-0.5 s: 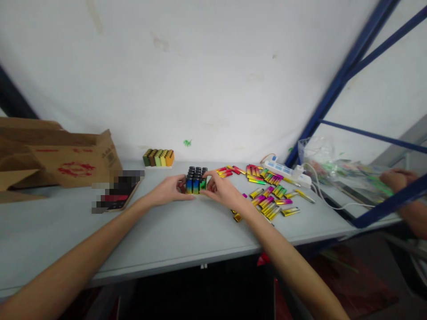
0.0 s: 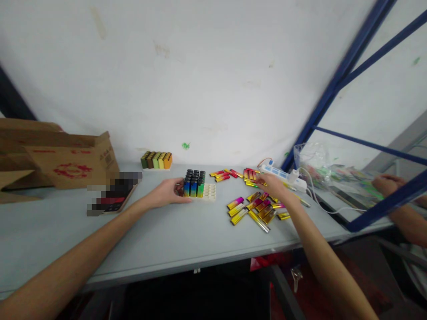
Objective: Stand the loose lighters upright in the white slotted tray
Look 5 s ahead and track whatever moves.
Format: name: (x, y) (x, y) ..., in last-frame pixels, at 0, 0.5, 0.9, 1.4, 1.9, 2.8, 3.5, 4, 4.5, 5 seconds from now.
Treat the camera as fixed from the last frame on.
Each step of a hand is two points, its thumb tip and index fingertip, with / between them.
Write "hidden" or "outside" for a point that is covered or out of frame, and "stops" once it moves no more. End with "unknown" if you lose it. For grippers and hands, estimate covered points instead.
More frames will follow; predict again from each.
green and gold lighter: (254, 185) (251, 179) (229, 165) (218, 178) (216, 183) (209, 179) stops
green and gold lighter: (277, 197) (277, 197) (277, 197) (277, 197) (277, 197) (277, 197) (277, 197) (279, 186) (282, 177) (235, 162)
right hand: (257, 184)/(255, 184) (252, 179)/(252, 178) (228, 160)/(227, 161) (218, 169)/(218, 185) (213, 177)/(217, 188) (209, 178)/(209, 174) (227, 180)/(225, 177) unknown

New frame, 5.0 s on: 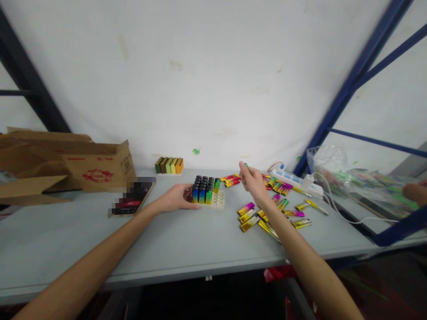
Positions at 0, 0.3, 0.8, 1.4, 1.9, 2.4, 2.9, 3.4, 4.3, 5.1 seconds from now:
green and gold lighter: (246, 167) (238, 184) (234, 178) (218, 186) stops
green and gold lighter: (283, 204) (283, 204) (283, 204) (283, 204) (283, 204) (288, 198) (282, 190) (239, 166) (232, 176) (217, 188)
right hand: (241, 164)/(243, 178) (230, 179)/(237, 192) (230, 178)/(228, 184) (218, 186)/(220, 191) (219, 191)/(223, 190) (285, 196)/(290, 198) (277, 186)/(280, 191) (238, 159)/(240, 172) (228, 174)/(227, 181) (214, 188)/(221, 192)

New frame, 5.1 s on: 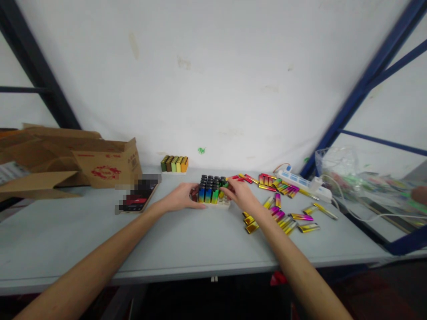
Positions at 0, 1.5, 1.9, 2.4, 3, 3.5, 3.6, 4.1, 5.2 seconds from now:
green and gold lighter: (282, 187) (282, 187) (283, 183) (274, 162) (241, 175) (243, 176) (244, 182) (240, 179) (223, 191)
right hand: (219, 188)/(226, 192) (287, 186)/(278, 186) (285, 187)/(280, 188) (273, 165)/(267, 164) (237, 173)/(233, 177) (234, 174)/(239, 187) (233, 178)/(240, 189) (232, 178)/(232, 181) (220, 192)/(226, 192)

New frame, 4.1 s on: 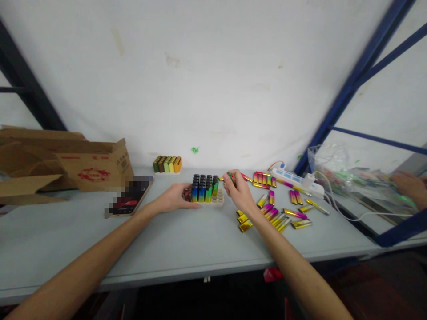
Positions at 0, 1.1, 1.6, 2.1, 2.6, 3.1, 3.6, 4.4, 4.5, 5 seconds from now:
green and gold lighter: (232, 178) (216, 190) stops
green and gold lighter: hidden hidden (270, 172) (268, 178) (251, 169) (222, 169) (226, 178) (232, 179) (233, 179) (228, 174)
right hand: (225, 177)/(225, 180) (213, 191)/(220, 192) (270, 173)/(271, 174) (268, 181)/(272, 179) (252, 171)/(250, 170) (218, 169)/(219, 175) (221, 174)/(227, 188) (224, 175)/(228, 188) (225, 176)/(228, 186) (225, 175)/(223, 173)

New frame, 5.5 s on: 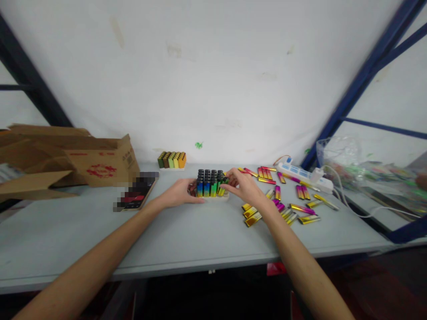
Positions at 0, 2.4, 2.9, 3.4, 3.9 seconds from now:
green and gold lighter: (222, 185) (214, 189) stops
right hand: (221, 187)/(226, 181) (291, 177)/(284, 174) (259, 175)/(257, 171) (268, 171)/(265, 167) (249, 169)/(248, 166)

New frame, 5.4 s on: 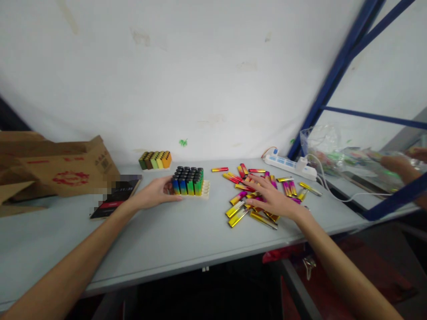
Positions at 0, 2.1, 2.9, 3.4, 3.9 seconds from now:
silver and gold lighter: (264, 220) (260, 206) (247, 186) (218, 166) (222, 166)
right hand: (249, 203)/(242, 184) (265, 214)/(265, 206) (253, 188)/(250, 181) (214, 155)/(213, 160) (214, 164)/(222, 176)

